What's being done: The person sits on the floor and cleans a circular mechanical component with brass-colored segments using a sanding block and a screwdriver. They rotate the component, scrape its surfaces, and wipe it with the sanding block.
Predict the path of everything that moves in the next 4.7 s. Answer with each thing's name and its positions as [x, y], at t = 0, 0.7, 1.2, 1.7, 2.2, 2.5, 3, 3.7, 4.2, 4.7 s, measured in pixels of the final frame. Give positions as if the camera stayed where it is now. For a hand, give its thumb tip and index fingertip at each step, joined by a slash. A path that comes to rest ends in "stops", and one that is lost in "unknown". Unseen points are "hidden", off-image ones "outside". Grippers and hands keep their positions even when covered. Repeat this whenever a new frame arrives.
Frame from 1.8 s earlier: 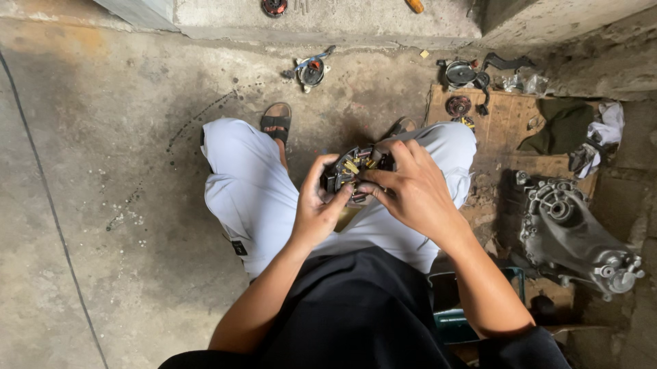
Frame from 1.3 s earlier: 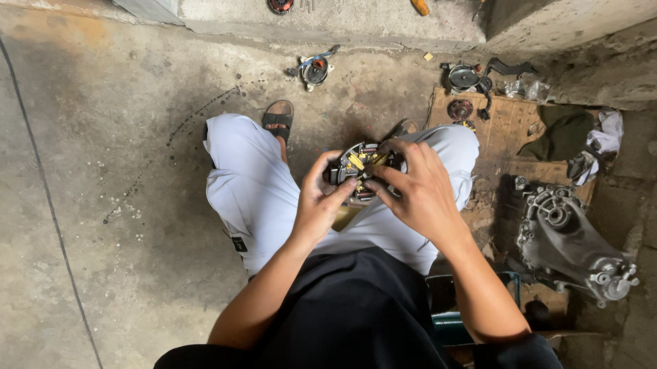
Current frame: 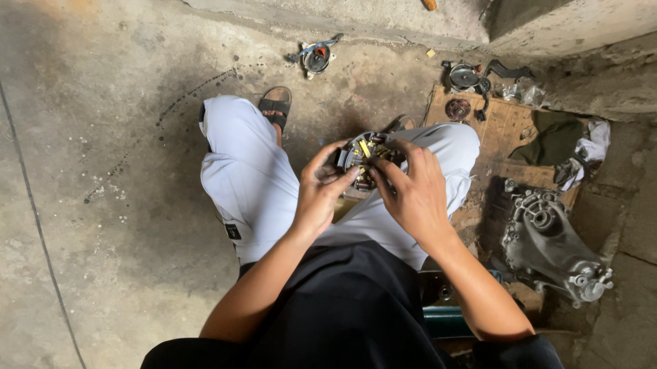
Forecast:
round black brush holder plate with brass segments: [370, 161] [371, 166] [371, 170] [370, 173] stops
gray sandpaper with yellow backing: hidden [451, 183] hidden hidden hidden [433, 170] [434, 169] [438, 168] [426, 158] [415, 149]
right hand: [374, 175]/[378, 159] [387, 181]/[378, 165] [377, 182]/[380, 168] [374, 185]/[378, 171] [374, 183]/[378, 171] [375, 184]/[381, 172] [376, 186]/[382, 174] [376, 189]/[381, 175] [379, 187]/[384, 171] [374, 185]/[378, 173]

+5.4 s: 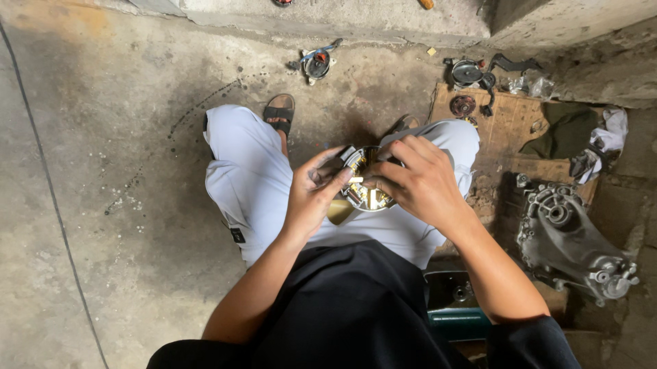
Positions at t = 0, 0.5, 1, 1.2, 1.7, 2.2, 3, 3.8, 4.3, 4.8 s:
gray sandpaper with yellow backing: [416, 151] [417, 151] [424, 160] [425, 162] [426, 162] hidden hidden [424, 181] [428, 180] [431, 205]
left hand: [350, 172]/[350, 150] [348, 171]/[345, 148] [354, 175]/[351, 150] [355, 177]/[352, 151] [354, 177]/[351, 152] [353, 176]/[349, 149] [353, 177]/[349, 149] [344, 162]/[348, 154] [345, 167]/[351, 155] [353, 171]/[359, 163]
right hand: [371, 186]/[377, 171] [369, 188]/[370, 172] [370, 191]/[372, 175] [372, 192]/[374, 175] [375, 191]/[377, 177] [371, 188]/[373, 174] [374, 189]/[375, 172] [372, 179]/[368, 166] [378, 180]/[373, 167] [397, 157]/[389, 167]

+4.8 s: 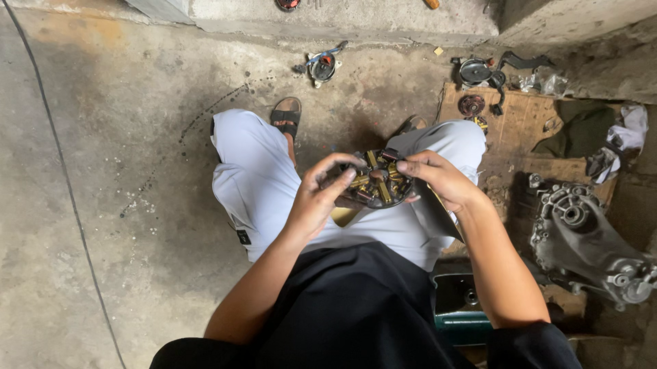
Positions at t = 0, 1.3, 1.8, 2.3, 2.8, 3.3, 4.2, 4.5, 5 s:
round black brush holder plate with brass segments: [379, 179] [388, 199] [382, 201] [372, 202] [375, 200] [371, 196] [378, 192] stops
gray sandpaper with yellow backing: [436, 207] [451, 230] [442, 233] [427, 239] [426, 232] [422, 228] [425, 223] [423, 224] [427, 220]
left hand: [355, 173]/[361, 165] [354, 204]/[362, 191] [353, 209]/[356, 192] [355, 208]/[355, 193] [355, 201]/[349, 164] [355, 200]/[353, 167] [354, 195]/[356, 160] [354, 195]/[356, 160] [354, 192]/[363, 160]
right hand: [401, 159]/[394, 169] [419, 195]/[409, 198] [406, 214]/[399, 209] [391, 222]/[384, 210] [396, 219]/[388, 202] [391, 215]/[386, 199] [399, 208]/[392, 193] stops

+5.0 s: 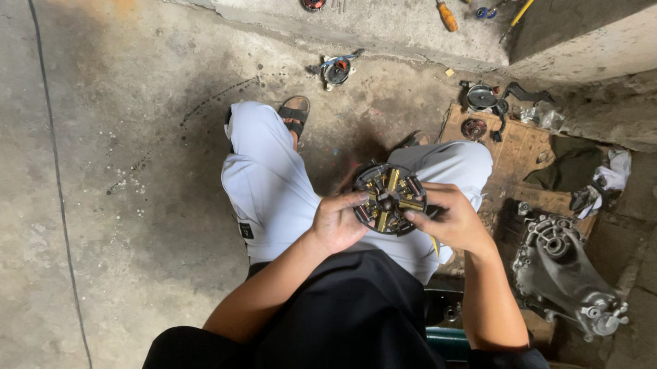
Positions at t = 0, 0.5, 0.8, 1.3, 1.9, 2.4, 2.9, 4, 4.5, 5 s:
round black brush holder plate with brass segments: [389, 199] [397, 196] [397, 195] [393, 193] [393, 194] [390, 194] [395, 203] [395, 206] [370, 181] [347, 173]
gray sandpaper with yellow backing: [430, 234] [439, 231] [440, 230] [436, 227] [435, 227] [433, 227] [439, 229] [438, 225] [455, 191] [405, 167]
left hand: [363, 198]/[374, 167] [376, 200]/[384, 165] [386, 202]/[388, 167] [374, 193]/[380, 166] [375, 191]/[384, 168] [373, 195]/[375, 169] [370, 205]/[375, 170] [371, 218]/[372, 183] [364, 195]/[351, 178] [351, 179]/[336, 165]
right hand: [407, 217]/[401, 201] [416, 212]/[412, 201] [416, 212]/[412, 202] [413, 211]/[408, 198] [413, 210]/[407, 196] [410, 212]/[403, 193] [416, 218]/[410, 201] [415, 218]/[407, 201] [503, 139]/[466, 125] [415, 153]/[388, 128]

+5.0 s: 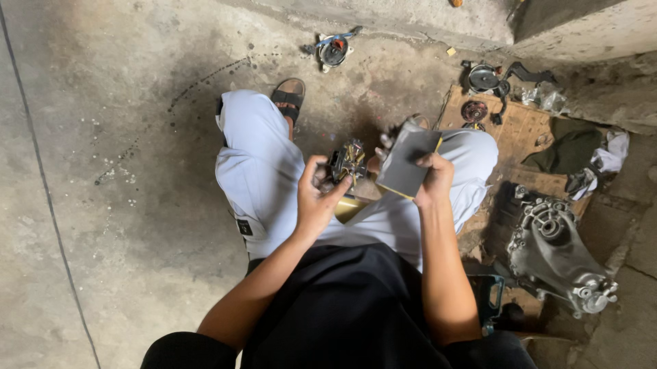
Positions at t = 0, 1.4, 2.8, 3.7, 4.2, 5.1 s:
round black brush holder plate with brass segments: [348, 166] [361, 158] [370, 167] [376, 169] [372, 160] [364, 139]
gray sandpaper with yellow backing: [410, 161] [392, 202] [416, 155] [420, 153] [445, 156] [395, 154]
left hand: [353, 172]/[336, 157] [355, 183]/[337, 161] [363, 178]/[360, 164] [361, 180]/[354, 147] [365, 171]/[357, 140] [369, 157]/[354, 127]
right hand: [420, 147]/[391, 119] [376, 208]/[395, 200] [397, 162]/[410, 143] [402, 161]/[413, 140] [447, 141]/[458, 135] [393, 157]/[386, 140]

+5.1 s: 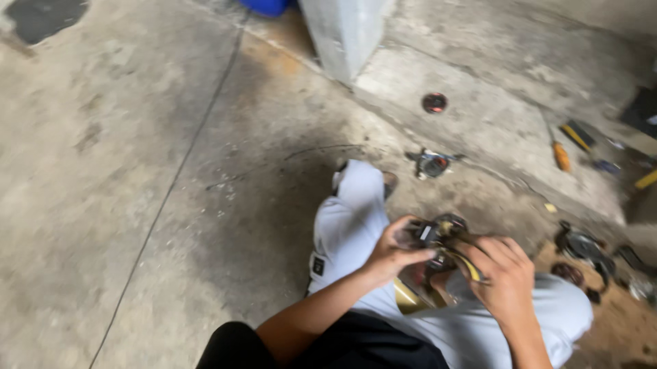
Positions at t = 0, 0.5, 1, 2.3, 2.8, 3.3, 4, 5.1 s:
round black brush holder plate with brass segments: [439, 236] [463, 229] [433, 252] [432, 261] [432, 264] [436, 265] [440, 266] [434, 278]
gray sandpaper with yellow backing: [465, 261] [493, 247] [460, 275] [461, 293] [458, 293] [463, 292] [485, 307] [450, 314]
left hand: [439, 252]/[433, 223] [458, 251]/[455, 224] [423, 269]/[423, 240] [425, 276]/[425, 248] [426, 278]/[430, 253] [428, 278]/[432, 253] [441, 283]/[438, 254] [430, 303]/[430, 261]
right hand: [462, 264]/[461, 244] [473, 248]/[478, 234] [438, 273]/[447, 262] [438, 285]/[441, 272] [436, 286]/[440, 274] [441, 283]/[447, 270] [474, 295]/[483, 285] [434, 316]/[445, 291]

